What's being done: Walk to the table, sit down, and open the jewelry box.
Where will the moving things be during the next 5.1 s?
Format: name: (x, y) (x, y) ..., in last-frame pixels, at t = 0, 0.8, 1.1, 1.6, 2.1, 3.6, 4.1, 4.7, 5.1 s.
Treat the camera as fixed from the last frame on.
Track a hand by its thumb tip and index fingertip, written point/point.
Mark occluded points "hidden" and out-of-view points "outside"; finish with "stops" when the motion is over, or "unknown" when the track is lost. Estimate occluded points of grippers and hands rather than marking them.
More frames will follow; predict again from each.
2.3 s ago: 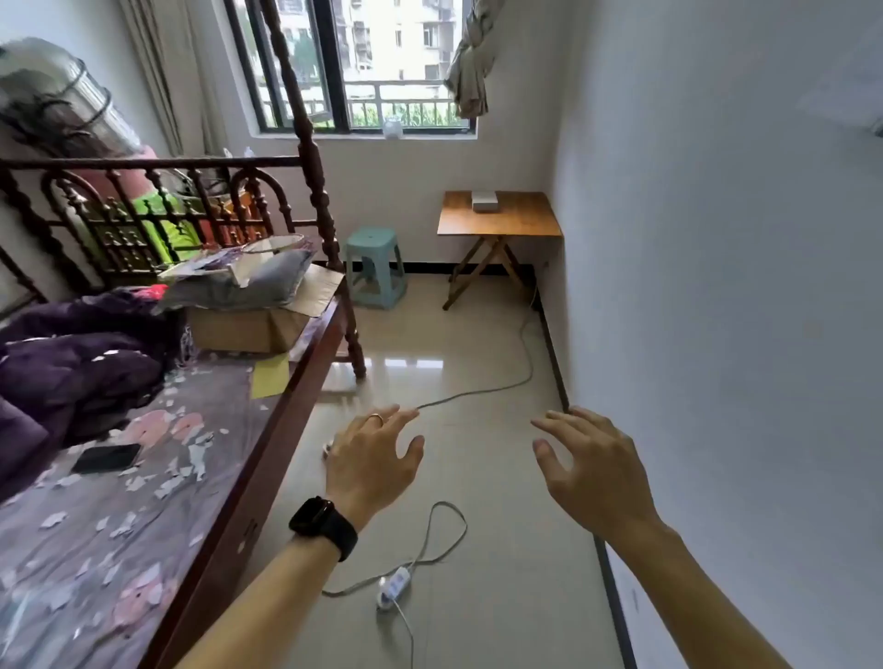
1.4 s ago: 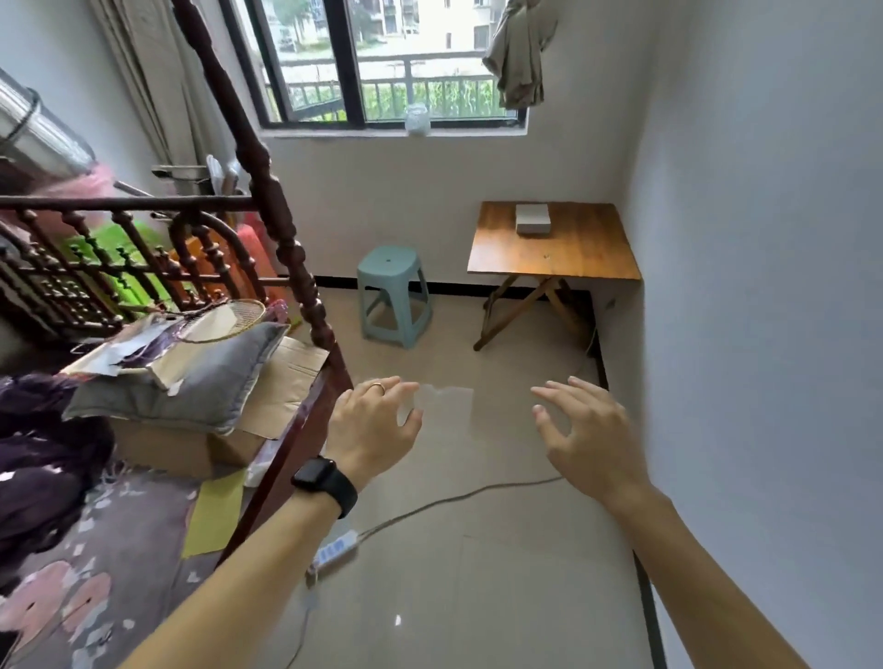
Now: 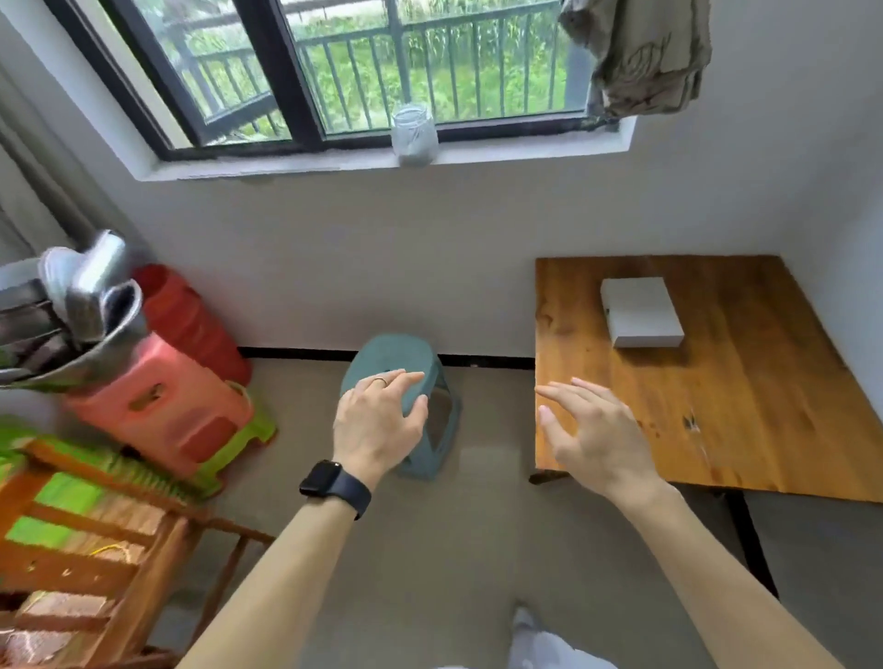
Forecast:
gray jewelry box: (642, 312) (642, 312) (642, 312) (642, 312) (642, 312) (587, 320) (583, 317) (595, 312) (613, 312)
left hand: (420, 396)/(417, 371) (521, 252)/(530, 251) (582, 251)/(593, 254) (615, 284)/(636, 282) (617, 305)/(638, 300) (561, 303)/(578, 301) (566, 280)/(580, 278) (606, 261)/(615, 261) (643, 255)/(660, 256)
right hand: (544, 409)/(538, 389) (564, 291)/(567, 290) (608, 287)/(614, 288) (621, 300)/(630, 305) (601, 317)/(632, 314) (558, 331)/(589, 353) (559, 336)/(581, 348) (566, 337)/(583, 349) (569, 338)/(596, 351)

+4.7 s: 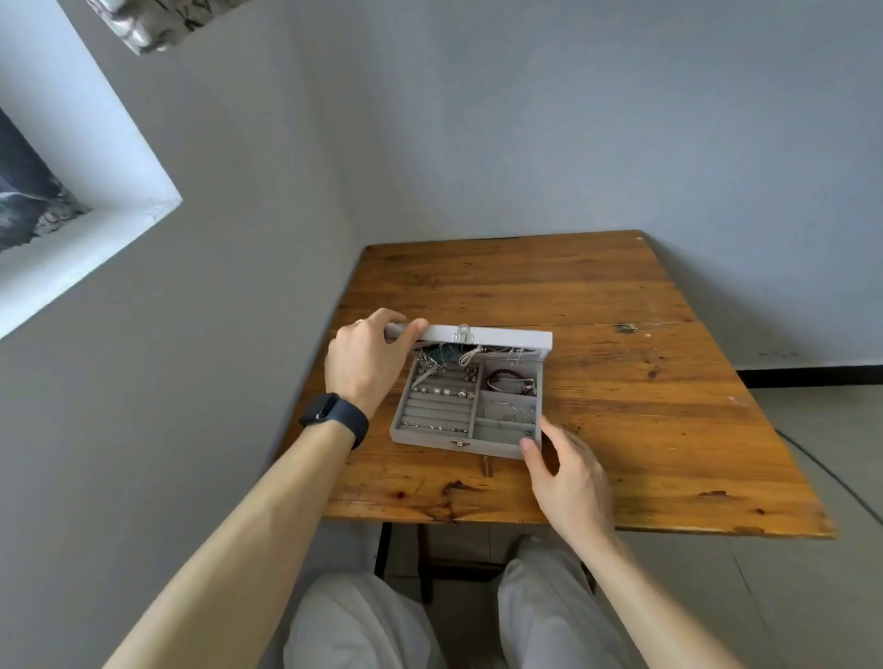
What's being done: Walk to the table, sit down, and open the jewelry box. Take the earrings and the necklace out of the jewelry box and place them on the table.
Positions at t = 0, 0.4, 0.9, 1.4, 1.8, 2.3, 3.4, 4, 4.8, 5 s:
gray jewelry box: (470, 388) (475, 362) (474, 351) stops
turquoise feather earring: hidden (433, 309) (433, 309) (433, 309) (433, 309) (433, 309) (431, 309) (434, 313) (419, 463) (395, 455)
turquoise feather earring: hidden (446, 310) (446, 310) (446, 310) (446, 310) (446, 310) (438, 308) (446, 305) (437, 459) (429, 456)
left hand: (421, 315)/(401, 318) (423, 269)/(417, 262) (415, 269)/(409, 255) (413, 302)/(403, 289) (454, 428)/(411, 385) (450, 426)/(400, 381) (418, 301)/(407, 278) (409, 291)/(404, 273) (402, 394)/(411, 402) (383, 398)/(392, 406)
right hand: (526, 443)/(539, 421) (534, 435)/(546, 400) (541, 425)/(549, 389) (543, 425)/(549, 387) (538, 420)/(545, 384) (462, 344)/(468, 321) (431, 280)/(435, 287) (440, 274)/(439, 276) (438, 399)/(433, 397) (436, 401)/(431, 401)

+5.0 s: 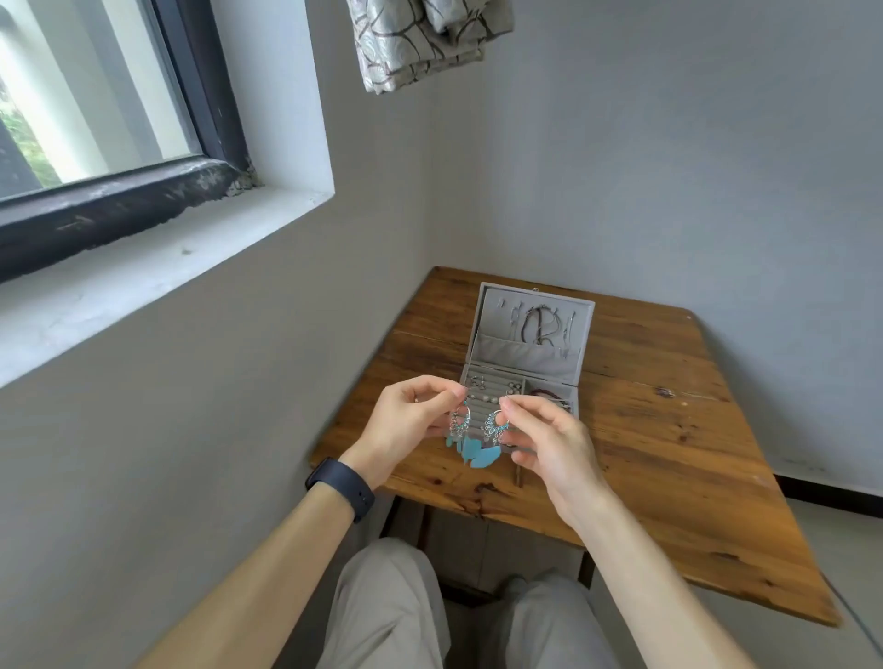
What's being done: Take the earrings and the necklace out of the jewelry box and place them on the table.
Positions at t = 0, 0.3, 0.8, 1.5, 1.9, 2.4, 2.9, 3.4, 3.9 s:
turquoise feather earring: (461, 435) (387, 480) (339, 468) (356, 439) (357, 433) (363, 436) (363, 426) (387, 411) (387, 411)
turquoise feather earring: (488, 443) (453, 472) (387, 488) (398, 465) stops
left hand: (461, 386)/(466, 394) (401, 427)/(403, 431) (374, 431)/(374, 436) (396, 411)/(389, 409) (378, 422)/(382, 407) (376, 433)/(384, 416) (377, 425)/(385, 414) (440, 375)/(447, 355) (498, 309)/(486, 271)
right hand: (506, 398)/(500, 398) (456, 435)/(453, 435) (391, 441)/(391, 442) (407, 417)/(415, 419) (408, 437)/(414, 429) (402, 438)/(407, 422) (409, 436)/(410, 416) (505, 394)/(500, 382) (527, 318)/(522, 303)

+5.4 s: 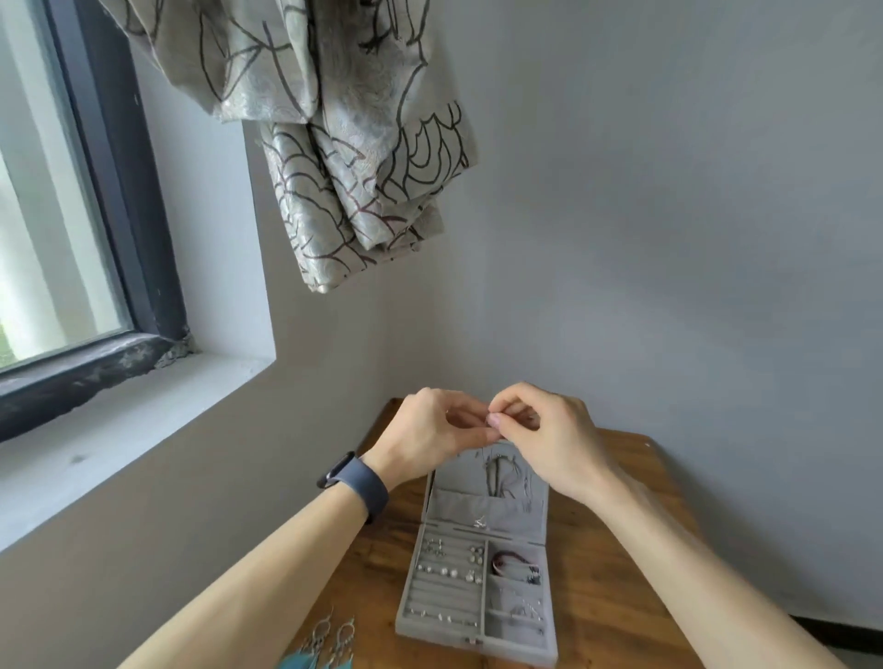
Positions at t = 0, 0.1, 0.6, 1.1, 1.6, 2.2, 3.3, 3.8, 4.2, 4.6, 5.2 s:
thin silver pendant necklace: (486, 480) (485, 509) outside outside outside outside outside outside (536, 665) outside (635, 667)
left hand: (502, 432)/(497, 420) (501, 456)/(499, 450) (486, 620)/(485, 630) (432, 633)/outside (426, 600)/(431, 625) (457, 589)/(477, 600) outside (481, 646)/(500, 643) (461, 613)/(478, 610) (480, 617)/(484, 587) (577, 598)/(580, 584)
right hand: (492, 416)/(493, 412) (498, 444)/(498, 442) (487, 640)/(477, 618) outside outside outside outside outside outside outside outside

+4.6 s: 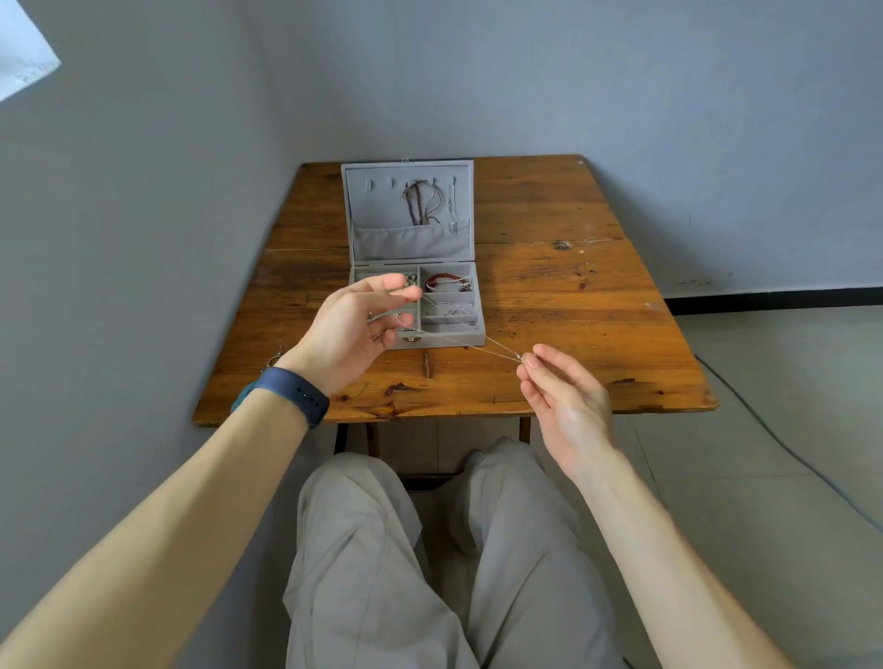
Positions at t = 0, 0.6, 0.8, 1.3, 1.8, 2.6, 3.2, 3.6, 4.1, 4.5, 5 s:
thin silver pendant necklace: (469, 335) (543, 317) (570, 310) (602, 290) (617, 304) (670, 351) stops
left hand: (402, 303)/(404, 280) (495, 274)/(497, 263) (522, 271)/(528, 255) (557, 259)/(569, 252) (593, 256)/(601, 255) (659, 295)/(667, 297) (661, 295)/(662, 293) (633, 296)/(633, 273) (454, 296)/(454, 261) (402, 296)/(389, 266) (402, 299)/(386, 270)
right hand: (527, 365)/(532, 348) (599, 347)/(595, 340) (622, 342)/(617, 338) (655, 319)/(658, 313) (657, 334)/(658, 340) (703, 400)/(716, 398) (702, 405)/(712, 397) (709, 383)/(714, 362) (515, 298)/(509, 276) (429, 230)/(430, 213) (407, 210)/(420, 206)

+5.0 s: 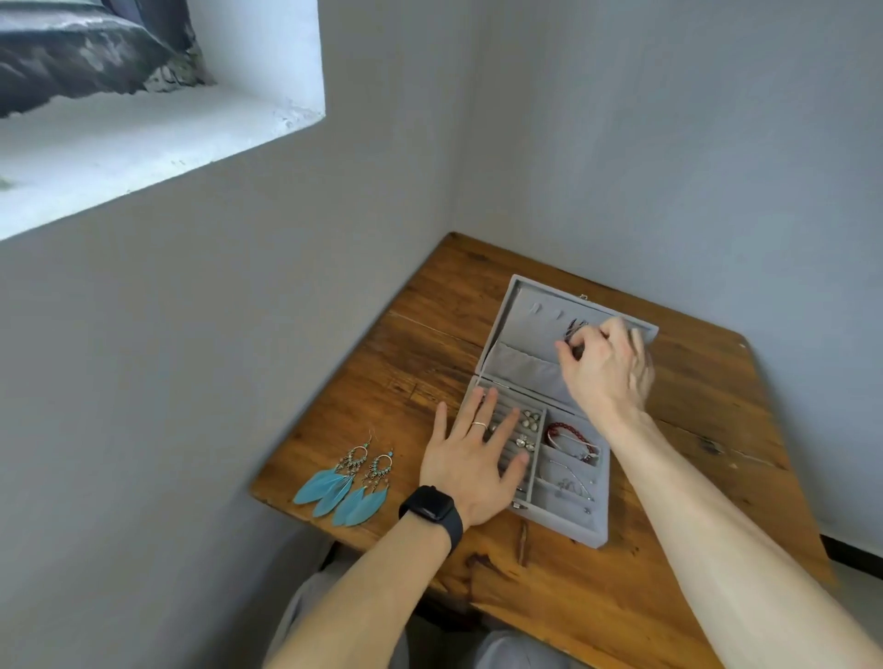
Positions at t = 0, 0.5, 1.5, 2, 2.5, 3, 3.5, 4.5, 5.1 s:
dark red cord necklace: (573, 337) (564, 341) (659, 490) (677, 596) (590, 590) (640, 640) outside (795, 630) (799, 634)
left hand: (523, 449)/(514, 402) (524, 450)/(513, 403) (739, 403)/(711, 390) (738, 523)/(711, 533) (542, 466)/(510, 478) (596, 483)/(601, 505) (722, 487)/(694, 475) (791, 518)/(775, 511) (781, 513)/(784, 515)
right hand: (563, 348)/(578, 350) (577, 313)/(572, 315) (722, 372)/(722, 374) (680, 586)/(661, 583) outside outside outside outside outside

